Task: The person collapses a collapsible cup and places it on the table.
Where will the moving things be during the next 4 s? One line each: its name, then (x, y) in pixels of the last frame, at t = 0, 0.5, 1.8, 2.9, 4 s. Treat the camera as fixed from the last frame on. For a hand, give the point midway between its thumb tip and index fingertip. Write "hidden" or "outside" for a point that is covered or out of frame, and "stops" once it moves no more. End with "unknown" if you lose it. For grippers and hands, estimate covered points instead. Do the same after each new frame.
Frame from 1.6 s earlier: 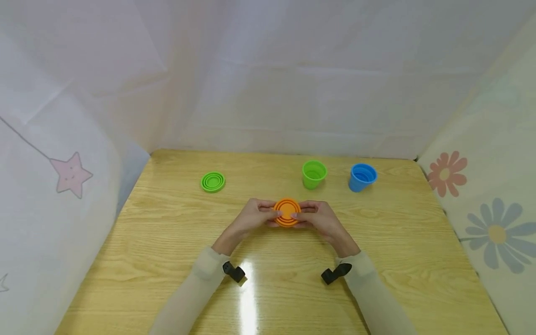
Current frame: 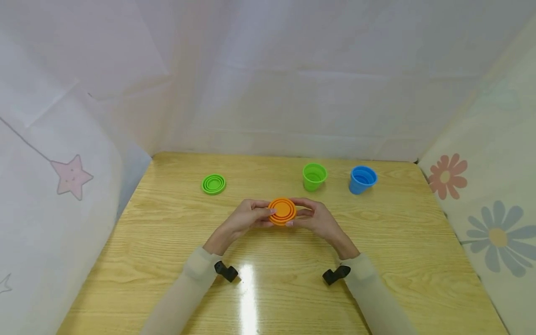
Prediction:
orange collapsible cup: (282, 212) (283, 212) (279, 216) (267, 194) (263, 184)
left hand: (271, 210) (267, 212) (264, 211) (251, 189) (247, 182)
right hand: (280, 212) (283, 211) (285, 214) (271, 192) (266, 181)

